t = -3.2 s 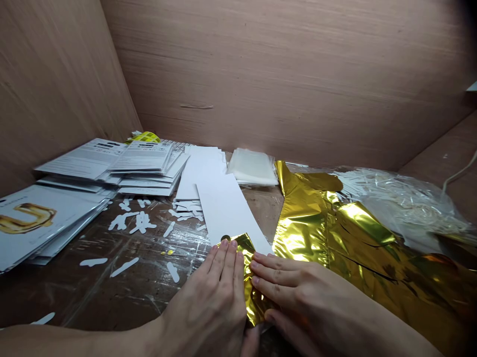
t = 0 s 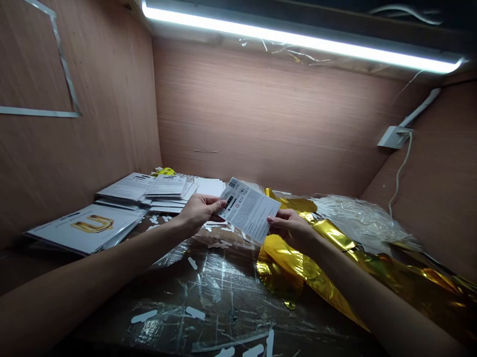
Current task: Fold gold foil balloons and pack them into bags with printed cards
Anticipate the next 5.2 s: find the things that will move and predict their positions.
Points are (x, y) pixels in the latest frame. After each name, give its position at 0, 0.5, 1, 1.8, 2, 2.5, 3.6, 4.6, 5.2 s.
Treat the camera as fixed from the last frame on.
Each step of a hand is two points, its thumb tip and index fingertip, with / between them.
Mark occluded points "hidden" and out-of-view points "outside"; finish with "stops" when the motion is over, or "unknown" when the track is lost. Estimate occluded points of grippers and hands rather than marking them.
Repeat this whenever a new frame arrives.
folding white printed card: (248, 210) (249, 210) (250, 212) (249, 220) (252, 219) (249, 226) (290, 192) (254, 218) (249, 228)
clear plastic bag: hidden hidden hidden hidden hidden hidden hidden (219, 177) (210, 186)
right hand: (266, 218)/(261, 221) (269, 220)/(277, 236) (285, 208)/(274, 200) (267, 228)/(273, 241) (270, 227)/(276, 239) (268, 232)/(276, 244) (295, 201)/(296, 213) (271, 224)/(275, 234) (268, 231)/(273, 242)

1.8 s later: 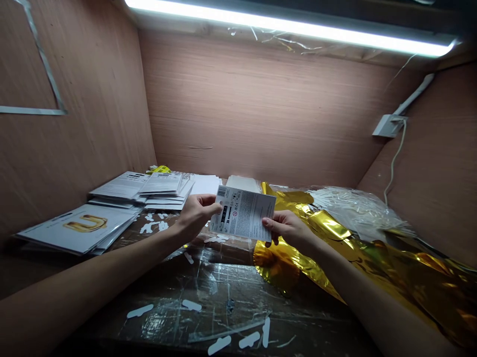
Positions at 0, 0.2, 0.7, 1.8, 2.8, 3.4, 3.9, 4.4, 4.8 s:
folding white printed card: (244, 213) (247, 212) (244, 219) (285, 184) (250, 212) (244, 221) (248, 218) (254, 207) (254, 204)
clear plastic bag: hidden hidden hidden hidden (213, 172) (204, 180) (204, 182) (208, 182) (213, 184)
right hand: (261, 220)/(268, 233) (264, 219)/(271, 231) (263, 223)/(271, 236) (289, 192)/(291, 204) (266, 216)/(271, 226) (262, 223)/(268, 234) (265, 220)/(270, 231) (269, 212)/(275, 226) (269, 211)/(274, 224)

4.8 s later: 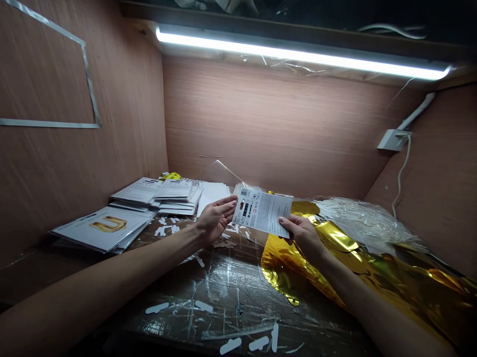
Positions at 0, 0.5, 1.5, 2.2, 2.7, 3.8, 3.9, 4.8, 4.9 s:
folding white printed card: (262, 211) (265, 211) (266, 208) (251, 211) (246, 210) (236, 204) (236, 205) (237, 210) (235, 210)
clear plastic bag: (224, 191) (225, 200) (228, 198) (235, 198) (244, 208) (239, 208) (239, 208) (240, 212) (238, 213)
left hand: (235, 205)/(238, 197) (234, 204)/(241, 200) (237, 205)/(245, 201) (244, 213)/(247, 213) (249, 214)/(252, 215) (242, 211)/(242, 208) (242, 211)/(242, 207) (241, 213)/(242, 212) (239, 211)/(240, 211)
right hand: (277, 219)/(282, 231) (281, 215)/(285, 229) (283, 214)/(283, 228) (266, 222)/(265, 238) (266, 223)/(266, 239) (278, 214)/(278, 227) (297, 208)/(299, 217) (336, 211)/(337, 209) (338, 201)/(339, 201)

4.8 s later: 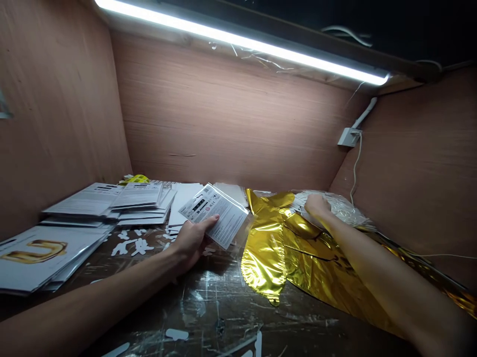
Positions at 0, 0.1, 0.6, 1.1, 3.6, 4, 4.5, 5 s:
folding white printed card: (214, 215) (211, 215) (208, 213) (209, 215) (222, 215) (224, 222) (229, 240) (227, 242)
clear plastic bag: (217, 217) (215, 218) (212, 216) (214, 217) (222, 216) (225, 224) (229, 241) (227, 243)
thin white straw: hidden (306, 188) (251, 214) (258, 209) hidden hidden hidden hidden
left hand: (218, 218)/(220, 216) (215, 216)/(217, 215) (210, 211)/(211, 214) (215, 216)/(216, 217) (221, 231)/(224, 227) (224, 233)/(228, 229) (240, 264)/(233, 265) (219, 256)/(223, 259)
right hand: (308, 205)/(309, 203) (309, 195)/(310, 196) (265, 213)/(261, 215) (270, 212)/(264, 212) (296, 194)/(305, 198) (247, 246)/(239, 234) (247, 255)/(243, 261) (246, 251)/(246, 252)

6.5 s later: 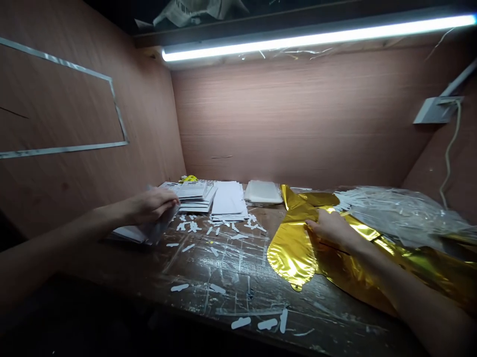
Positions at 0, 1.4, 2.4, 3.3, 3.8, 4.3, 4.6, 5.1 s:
folding white printed card: (158, 215) (147, 222) (149, 229) (151, 227) (142, 216) stops
clear plastic bag: (158, 215) (147, 222) (149, 229) (151, 227) (142, 216) stops
large flat gold foil balloon: (322, 238) (313, 233) (247, 228) (247, 228) (274, 236) (280, 236) (269, 228) (257, 242)
left hand: (178, 201)/(180, 206) (157, 227)/(165, 209) (157, 220)/(172, 209) (158, 221)/(172, 208) (211, 227)/(219, 220) (241, 212)/(240, 205) (232, 193)/(229, 189) (235, 204)/(231, 200)
right hand: (308, 221)/(314, 219) (291, 221)/(272, 214) (144, 240)/(148, 237) (179, 243)/(173, 239) (305, 203)/(302, 203) (356, 204)/(355, 196) (335, 200)/(335, 187) (293, 230)/(287, 224)

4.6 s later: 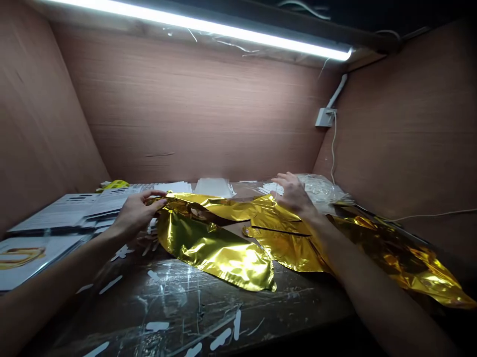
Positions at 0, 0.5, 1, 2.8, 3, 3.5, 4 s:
large flat gold foil balloon: (216, 233) (203, 253) (203, 259) (178, 231) (187, 239) (198, 244) (225, 202)
left hand: (172, 201)/(169, 195) (177, 213)/(172, 209) (178, 221)/(184, 217) (185, 219)/(184, 221) (189, 231)/(193, 225) (200, 237)/(198, 242) (198, 234)/(200, 231)
right hand: (272, 192)/(271, 181) (241, 227)/(236, 223) (240, 224)/(235, 223) (245, 224)/(242, 216) (238, 233)/(229, 214) (227, 240)/(215, 236) (241, 199)/(246, 201)

